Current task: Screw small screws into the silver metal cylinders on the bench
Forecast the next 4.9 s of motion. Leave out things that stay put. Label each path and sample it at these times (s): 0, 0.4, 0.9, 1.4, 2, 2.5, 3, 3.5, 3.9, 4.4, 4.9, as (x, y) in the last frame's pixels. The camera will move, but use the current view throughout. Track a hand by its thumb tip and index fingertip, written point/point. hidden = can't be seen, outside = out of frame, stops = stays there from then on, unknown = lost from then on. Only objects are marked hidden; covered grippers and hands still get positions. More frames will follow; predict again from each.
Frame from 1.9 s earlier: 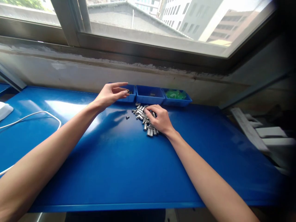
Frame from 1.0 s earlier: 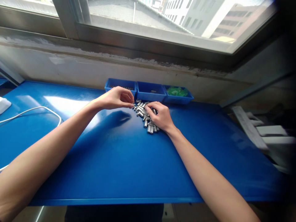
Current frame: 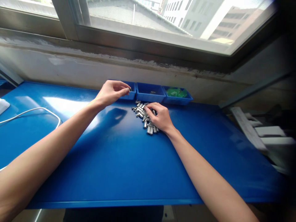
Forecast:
small dark screw: hidden (134, 109) (132, 109) (138, 102) (130, 90) hidden hidden hidden hidden hidden hidden
small dark screw: hidden hidden hidden hidden (135, 110) (135, 110) (133, 111) (135, 110) (138, 100) (133, 91) hidden
left hand: (132, 90)/(131, 89) (132, 108)/(136, 104) (132, 106)/(134, 105) (140, 105)/(139, 105) (130, 89)/(128, 78) (135, 109)/(138, 107) (131, 111)/(132, 111) (135, 110)/(135, 110) (141, 100)/(137, 101) (134, 93)/(135, 90) (135, 114)/(137, 114)

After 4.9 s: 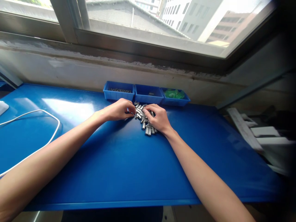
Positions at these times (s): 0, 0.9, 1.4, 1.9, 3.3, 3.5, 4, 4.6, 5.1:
small dark screw: hidden hidden hidden hidden hidden hidden (130, 107) (130, 103) (127, 91)
left hand: (134, 115)/(136, 115) (134, 115)/(138, 115) (134, 115)/(135, 112) (138, 111)/(135, 105) (128, 102)/(133, 99) (127, 104)/(133, 100) (127, 107)/(131, 106) (132, 102)/(129, 105) (126, 91)/(126, 88)
right hand: (144, 109)/(143, 112) (144, 110)/(143, 112) (144, 110)/(143, 112) (147, 108)/(144, 105) (138, 104)/(136, 103) (136, 105)/(133, 103) (134, 107)/(132, 103) (145, 107)/(141, 107) (146, 107)/(143, 108)

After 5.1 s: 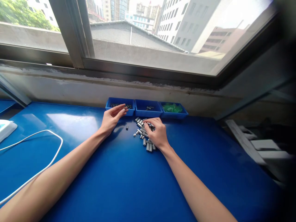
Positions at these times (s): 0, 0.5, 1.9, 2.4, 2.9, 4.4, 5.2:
small dark screw: (127, 128) (125, 129) (127, 100) hidden hidden hidden hidden
short silver metal piece: (135, 134) (135, 134) (135, 134) (137, 132) (135, 126) hidden hidden
short silver metal piece: hidden hidden hidden hidden hidden (134, 130) (125, 107)
left hand: (126, 109)/(126, 105) (129, 129)/(133, 124) (129, 100)/(128, 99) (135, 135)/(134, 136) (137, 127)/(137, 125) (132, 132)/(134, 131) (127, 106)/(124, 104)

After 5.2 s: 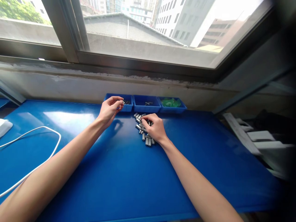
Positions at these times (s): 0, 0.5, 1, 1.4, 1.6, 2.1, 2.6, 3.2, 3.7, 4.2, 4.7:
short silver metal piece: hidden hidden (140, 130) (138, 125) (138, 122) (124, 103) hidden hidden hidden hidden hidden
short silver metal piece: hidden hidden hidden hidden hidden hidden hidden (137, 124) (136, 116) (129, 106) hidden
left hand: (125, 102)/(122, 100) (138, 128)/(141, 127) (138, 133)/(139, 134) (140, 127)/(138, 127) (140, 124)/(138, 123) (124, 100)/(121, 100) (140, 133)/(140, 129) (136, 127)/(142, 123) (137, 119)/(136, 115) (130, 106)/(130, 104) (137, 128)/(140, 127)

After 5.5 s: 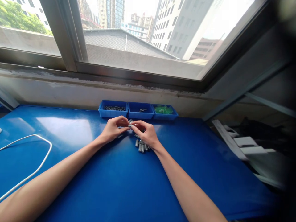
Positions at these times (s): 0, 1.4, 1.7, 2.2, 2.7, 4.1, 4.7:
silver metal cylinder: (130, 126) (130, 123) (130, 126) (141, 108) hidden hidden hidden
left hand: (133, 129)/(129, 124) (131, 126)/(128, 115) (131, 128)/(128, 114) (129, 127)/(135, 123) (129, 128)/(132, 125) (131, 131)/(134, 129) (132, 128)/(131, 125)
right hand: (132, 127)/(130, 125) (137, 123)/(135, 119) (131, 130)/(129, 124) (141, 114)/(140, 105) (139, 122)/(137, 117) (141, 115)/(140, 111) (139, 120)/(137, 119)

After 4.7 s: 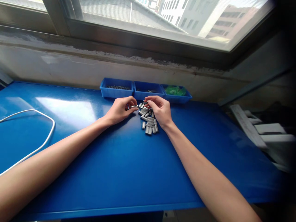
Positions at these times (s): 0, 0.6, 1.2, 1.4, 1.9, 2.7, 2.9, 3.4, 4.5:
silver metal cylinder: (138, 107) (139, 105) (149, 90) hidden hidden hidden hidden hidden hidden
silver metal cylinder: hidden hidden hidden hidden hidden (137, 105) (139, 104) (150, 92) hidden
left hand: (139, 109)/(137, 107) (140, 108)/(133, 102) (140, 112)/(145, 108) (139, 114)/(142, 111) (136, 111)/(143, 107) (139, 104)/(133, 103) (140, 106)/(134, 103) (141, 117)/(146, 114) (140, 109)/(136, 99)
right hand: (147, 101)/(145, 99) (141, 105)/(138, 102) (153, 94)/(151, 88) (152, 96)/(150, 89) (150, 97)/(149, 94) (139, 108)/(137, 103) (141, 106)/(138, 103) (152, 97)/(152, 88) (141, 108)/(137, 102)

